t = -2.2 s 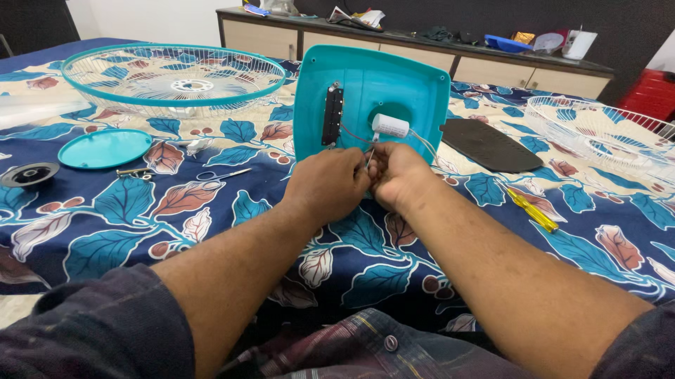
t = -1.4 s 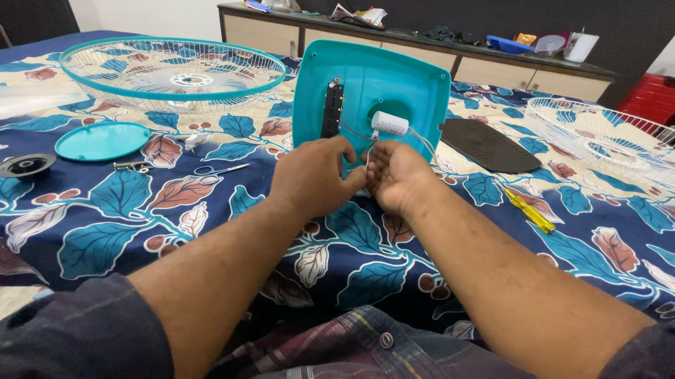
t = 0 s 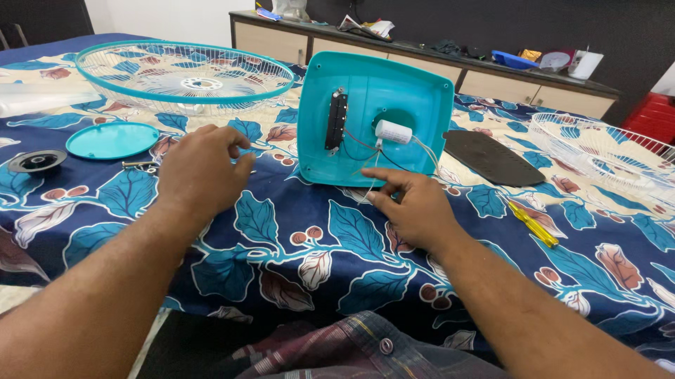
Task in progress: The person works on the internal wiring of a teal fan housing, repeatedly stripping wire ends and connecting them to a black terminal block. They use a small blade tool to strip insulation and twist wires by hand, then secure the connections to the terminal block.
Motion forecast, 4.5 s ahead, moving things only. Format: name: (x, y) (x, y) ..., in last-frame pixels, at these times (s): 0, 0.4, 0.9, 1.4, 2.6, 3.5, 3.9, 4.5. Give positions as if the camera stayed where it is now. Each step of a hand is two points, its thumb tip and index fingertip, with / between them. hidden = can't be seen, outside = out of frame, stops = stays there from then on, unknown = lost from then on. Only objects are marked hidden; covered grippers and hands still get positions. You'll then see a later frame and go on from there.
thin white wire: (373, 179) (378, 172) (379, 172) (380, 170) stops
left hand: (253, 160)/(246, 150) (363, 216)/(356, 204) (360, 199)/(355, 199) (354, 178)/(343, 191) (362, 186)/(357, 189) (366, 195)/(357, 192) (362, 188)/(353, 192) (360, 184)/(352, 190)
right hand: (369, 198)/(364, 173) (367, 203)/(363, 194) (365, 201)/(366, 195) (366, 197)/(364, 189) (370, 193)/(371, 186) stops

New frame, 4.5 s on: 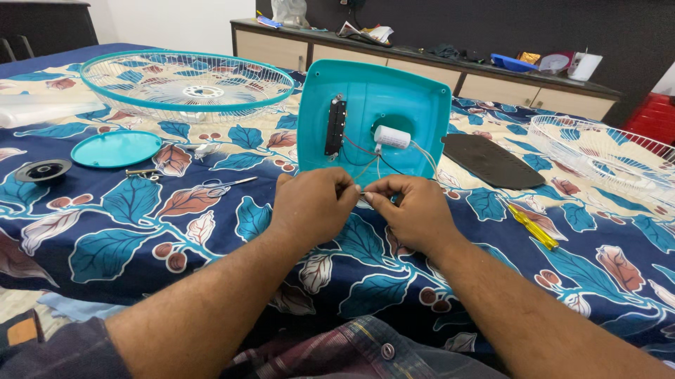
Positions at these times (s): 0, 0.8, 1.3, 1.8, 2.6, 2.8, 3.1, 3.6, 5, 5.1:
thin white wire: (378, 172) (377, 170) (377, 170) (378, 169) (352, 130) (355, 127) (355, 128) stops
left hand: (356, 188)/(349, 194) (345, 183)/(345, 194) (355, 192)/(351, 195) (347, 174)/(338, 194) (328, 129)/(280, 105) (332, 137)/(284, 109) (335, 146)/(300, 119) stops
right hand: (368, 197)/(369, 194) (369, 194)/(370, 190) (366, 198)/(367, 193) (368, 195)/(369, 189) (356, 139)/(359, 133) (358, 135)/(364, 131) (360, 134)/(362, 132) stops

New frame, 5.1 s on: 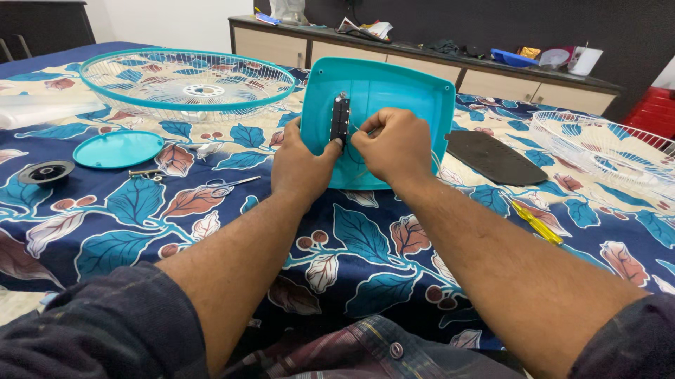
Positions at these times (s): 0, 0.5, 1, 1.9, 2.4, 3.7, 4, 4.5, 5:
small metal scissors: (230, 183) (234, 182) (238, 181) (347, 146) (356, 151) (345, 146) stops
thin white wire: (352, 127) (377, 157) (374, 161) hidden hidden hidden hidden hidden hidden
left hand: (338, 144)/(304, 120) (272, 136)/(269, 129) (228, 183)/(224, 186) (348, 151)/(342, 148) (314, 133)/(277, 113) (328, 154)/(308, 150) stops
right hand: (359, 135)/(364, 133) (346, 197)/(357, 194) (350, 194)/(360, 194) (343, 165)/(351, 166) (345, 159)/(351, 164) (334, 157)/(341, 161) (337, 157)/(342, 161) (346, 153)/(341, 161) (339, 155)/(347, 163)

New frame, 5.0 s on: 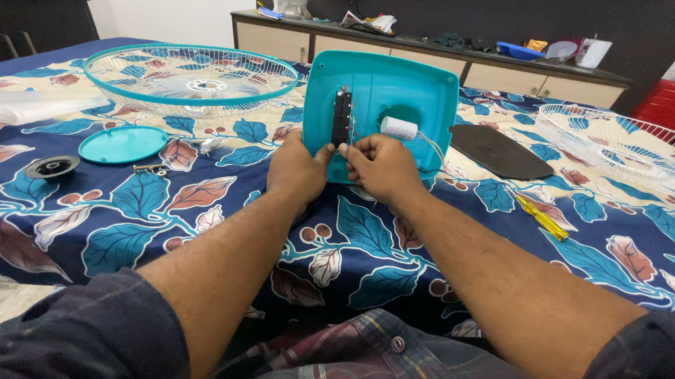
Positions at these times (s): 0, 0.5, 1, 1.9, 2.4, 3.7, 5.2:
small metal scissors: (351, 137) (350, 138) (354, 137) (352, 135) (350, 137) (351, 136) (349, 168)
left hand: (331, 147)/(312, 143) (332, 148)/(311, 144) (332, 148)/(311, 142) (331, 148)/(310, 143) (332, 148)/(310, 144) (332, 149)/(309, 144) (343, 139)/(333, 166)
right hand: (342, 149)/(350, 157) (342, 148)/(348, 154) (349, 147)/(351, 151) (345, 147)/(349, 152) (341, 148)/(348, 158) (346, 148)/(346, 156) (352, 189)/(358, 179)

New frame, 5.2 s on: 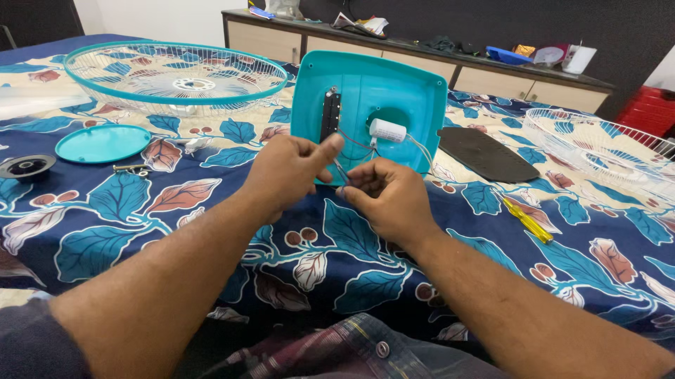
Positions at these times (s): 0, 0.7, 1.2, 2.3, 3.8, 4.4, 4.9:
small metal scissors: (341, 171) (276, 170) (228, 170) stops
thin white wire: (371, 157) (371, 157) (373, 165) (370, 175) (357, 129) (347, 142) (351, 152)
left hand: (335, 141)/(326, 168) (220, 118)/(220, 136) (227, 136)/(202, 123) (352, 191)/(344, 199) (334, 138)/(302, 128) (339, 142)/(332, 124) (347, 148)/(340, 146)
right hand: (344, 192)/(350, 181) (385, 166)/(390, 164) (362, 184)/(369, 184) (379, 162)/(400, 149) (359, 135)/(360, 127) (353, 148)/(353, 141) (351, 158)/(356, 144)

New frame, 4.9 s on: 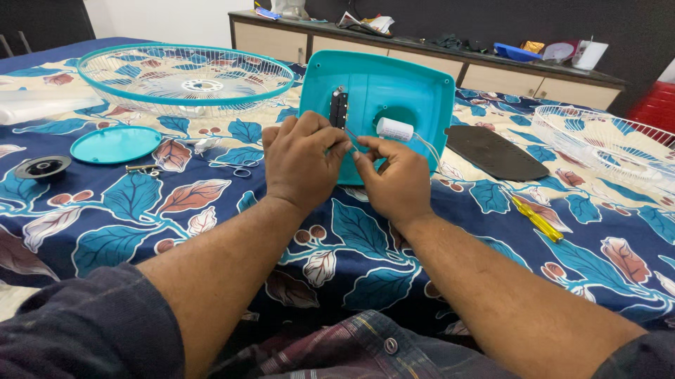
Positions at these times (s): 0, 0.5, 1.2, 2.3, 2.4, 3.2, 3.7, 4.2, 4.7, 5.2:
thin white wire: (353, 148) (351, 153) (353, 149) (354, 124) (353, 123) stops
left hand: (350, 146)/(344, 144) (345, 141)/(333, 157) (349, 146)/(342, 149) (332, 135)/(295, 111) stops
right hand: (354, 156)/(360, 142) (354, 158)/(358, 153) (357, 158)/(360, 149) (355, 127)/(363, 130) (356, 127)/(362, 132) (353, 126)/(357, 138) (350, 126)/(360, 127) (343, 125)/(352, 115) (351, 123)/(355, 124) (350, 126)/(358, 119)

